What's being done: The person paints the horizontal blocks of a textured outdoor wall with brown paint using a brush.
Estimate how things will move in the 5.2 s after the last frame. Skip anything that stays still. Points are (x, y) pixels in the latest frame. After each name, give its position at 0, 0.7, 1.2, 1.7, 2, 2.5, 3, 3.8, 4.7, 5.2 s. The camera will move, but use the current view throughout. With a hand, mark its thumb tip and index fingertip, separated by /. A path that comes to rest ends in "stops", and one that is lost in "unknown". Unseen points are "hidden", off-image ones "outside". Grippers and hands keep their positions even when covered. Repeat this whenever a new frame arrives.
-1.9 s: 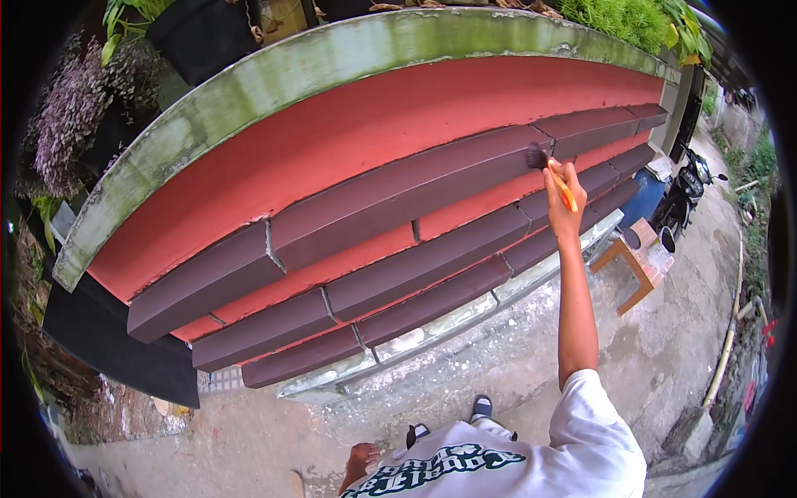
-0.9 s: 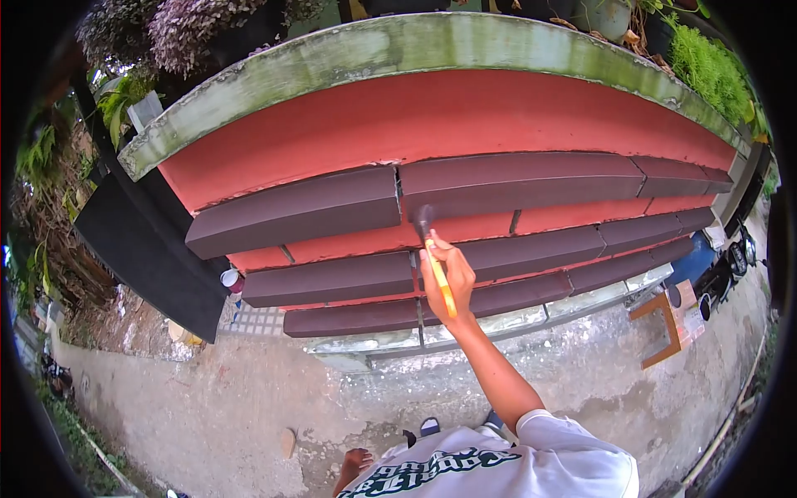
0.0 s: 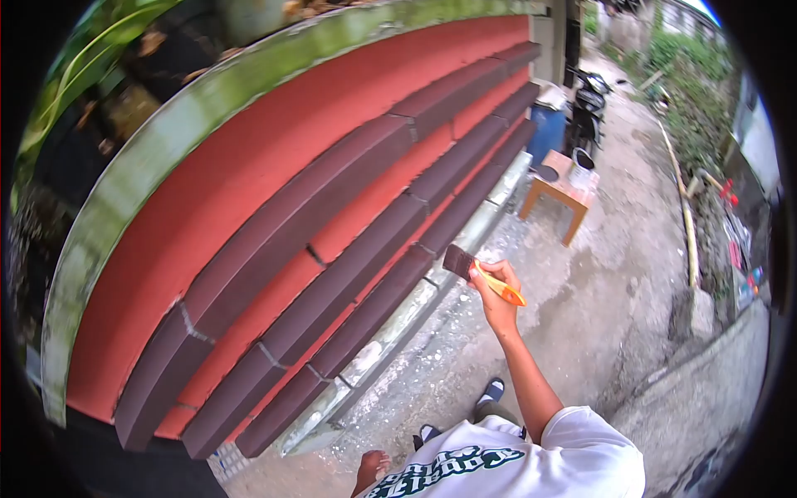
paintbrush with orange-yellow handle: (483, 275) (626, 252) (640, 202) (642, 162) (638, 142) (617, 130) (591, 152) (588, 157) (595, 107) (591, 114)
left hand: (381, 452)/(384, 452) (454, 345)/(456, 347) (490, 311)/(491, 315) (548, 209)/(549, 213) (548, 218)/(549, 223) (564, 203)/(564, 208) (563, 188)/(564, 191) (576, 216)/(577, 221) (612, 244)/(613, 246) (626, 271)/(625, 272)
right hand: (475, 272)/(481, 270) (627, 249)/(625, 245) (643, 200)/(641, 199) (643, 161)/(642, 161) (639, 140)/(637, 140) (619, 130)/(616, 129) (589, 150)/(587, 151) (588, 154)/(587, 155) (597, 104)/(591, 104) (594, 112)/(586, 111)

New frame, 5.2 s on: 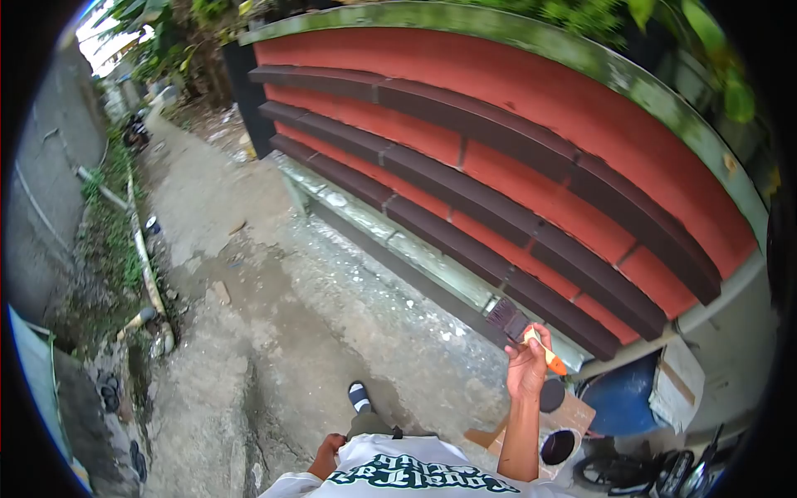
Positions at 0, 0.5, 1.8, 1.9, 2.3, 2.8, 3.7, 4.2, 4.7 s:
paintbrush with orange-yellow handle: (528, 334) (340, 217) (256, 93) (256, 87) (257, 85) (254, 85) (261, 85) (255, 81) (246, 79)
left hand: (349, 440)/(351, 441) (280, 390)/(286, 392) (221, 289)/(222, 293) (212, 273)/(215, 276) (193, 219)/(195, 221) (214, 202)/(216, 205) (232, 179)/(234, 183) stops
right hand: (533, 340)/(536, 326) (340, 217)/(348, 205) (254, 94)/(255, 92) (254, 88)/(255, 85) (257, 85)/(257, 82) (254, 86)/(254, 83) (261, 86)/(262, 83) (255, 80)/(258, 77) (247, 78)/(248, 76)

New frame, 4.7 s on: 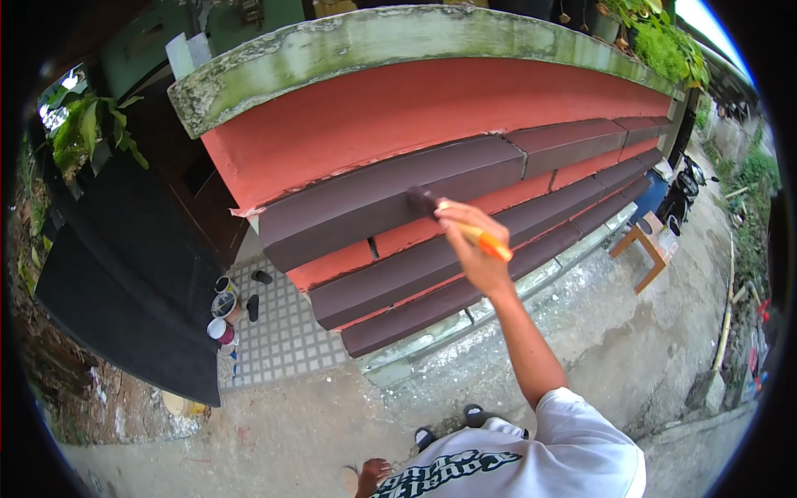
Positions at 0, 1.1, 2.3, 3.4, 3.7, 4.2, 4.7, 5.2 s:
paintbrush with orange-yellow handle: (456, 223) (531, 188) (510, 220) (319, 281) (401, 235) (317, 275) (501, 206) (464, 230)
left hand: (385, 462)/(387, 457) (423, 452)/(421, 447) (390, 453)/(394, 452) (351, 461)/(356, 461) (358, 468)/(361, 464) (355, 460)/(360, 459) (365, 457)/(370, 456) (391, 456)/(395, 454)
right hand: (449, 222)/(444, 211) (526, 186)/(525, 176) (503, 218)/(495, 212) (313, 284)/(301, 282) (395, 236)/(382, 235) (312, 281)/(300, 280) (497, 204)/(488, 198) (457, 234)/(449, 230)

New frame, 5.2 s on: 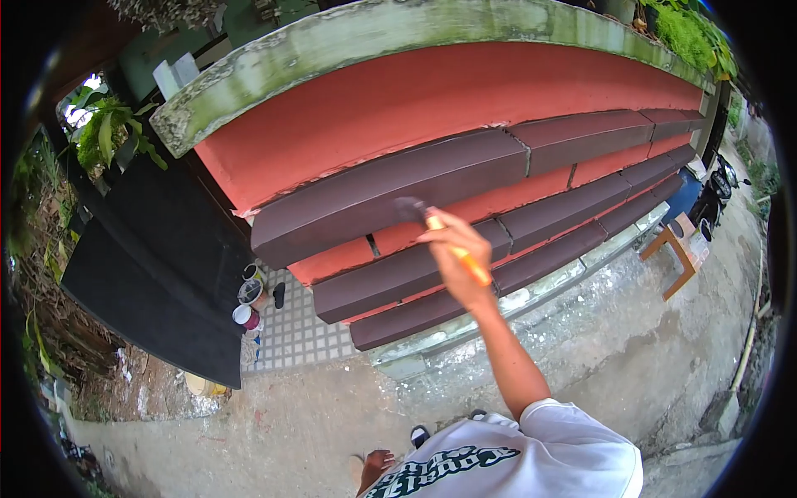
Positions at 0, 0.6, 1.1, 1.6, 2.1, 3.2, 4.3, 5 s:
paintbrush with orange-yellow handle: (443, 235) (449, 239) (529, 194) (419, 225) (284, 280) (371, 273) (435, 240) (341, 260)
left hand: (386, 451)/(392, 449) (413, 444)/(415, 443) (413, 444)/(417, 443) (387, 456)/(392, 455) (356, 459)/(362, 458) (342, 449)/(348, 449) (383, 428)/(387, 428) (365, 431)/(370, 431)
right hand: (435, 239)/(426, 235) (441, 244)/(436, 234) (524, 187)/(530, 186) (414, 223)/(421, 222) (281, 276)/(283, 274) (363, 262)/(368, 262) (426, 242)/(417, 235) (338, 263)/(330, 255)

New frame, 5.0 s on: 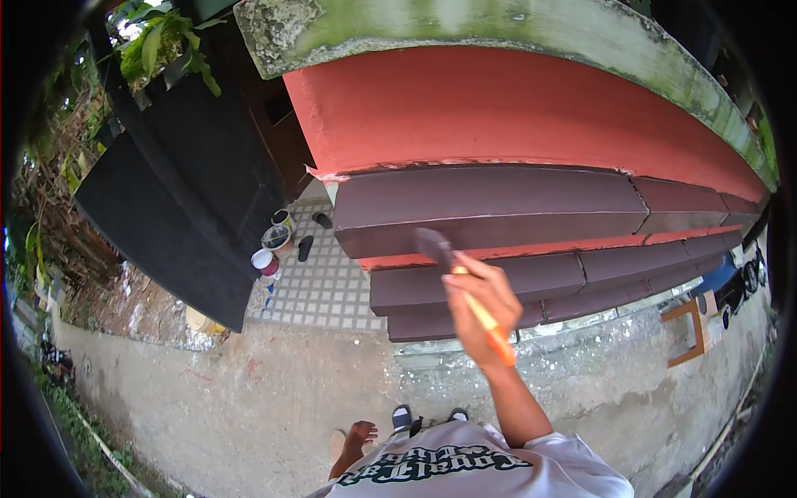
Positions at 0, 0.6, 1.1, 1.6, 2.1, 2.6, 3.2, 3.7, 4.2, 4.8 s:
paintbrush with orange-yellow handle: (463, 286) (369, 293) (503, 286) (356, 289) (549, 279) (394, 285) (465, 285) (457, 292) (432, 294) (615, 272)
left hand: (371, 423)/(376, 424) (354, 407)/(357, 408) (351, 410)/(354, 411) (352, 411)/(356, 413) (375, 412)/(378, 413) (375, 418)/(380, 420) (355, 382)/(358, 383) (367, 393)/(370, 395) (371, 392)/(373, 393) (374, 396)/(377, 398)
right hand: (455, 286)/(453, 277) (362, 298)/(352, 287) (489, 277)/(486, 269) (351, 303)/(334, 290) (538, 272)/(529, 270) (388, 294)/(370, 293) (448, 283)/(439, 275) (443, 290)/(433, 291) (419, 300)/(406, 293) (609, 261)/(605, 255)

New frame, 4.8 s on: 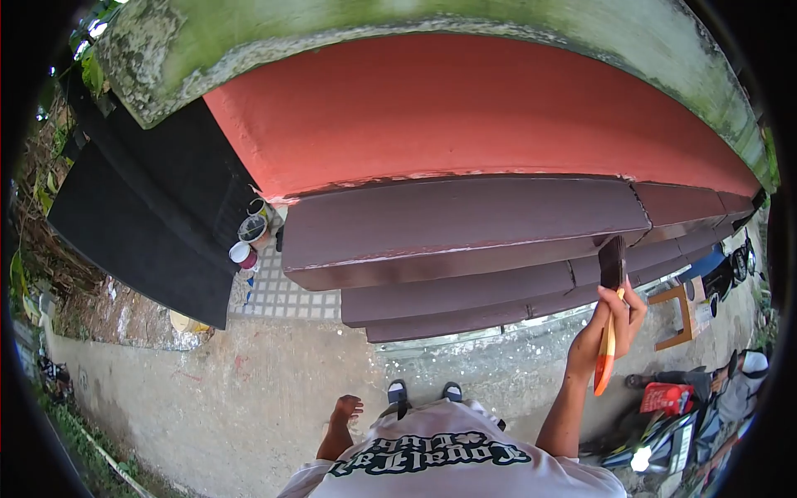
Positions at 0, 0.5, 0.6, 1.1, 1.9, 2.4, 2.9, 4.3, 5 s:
paintbrush with orange-yellow handle: (611, 309) (543, 303) (609, 294) (610, 305) (584, 315) (577, 313) (473, 347) (326, 381) (661, 305)
left hand: (357, 398)/(360, 399) (371, 396)/(374, 398) (374, 396)/(377, 398) (383, 385)/(385, 386) (394, 400)/(395, 399) (374, 422)/(376, 422) (348, 450)/(352, 451) (357, 462)/(362, 462) (383, 439)/(385, 438)
right hand: (605, 294)/(601, 289) (522, 312)/(518, 304) (593, 291)/(589, 289) (595, 298)/(595, 296) (570, 316)/(575, 312) (571, 301)/(570, 293) (462, 341)/(452, 336) (312, 374)/(311, 368) (658, 296)/(664, 288)

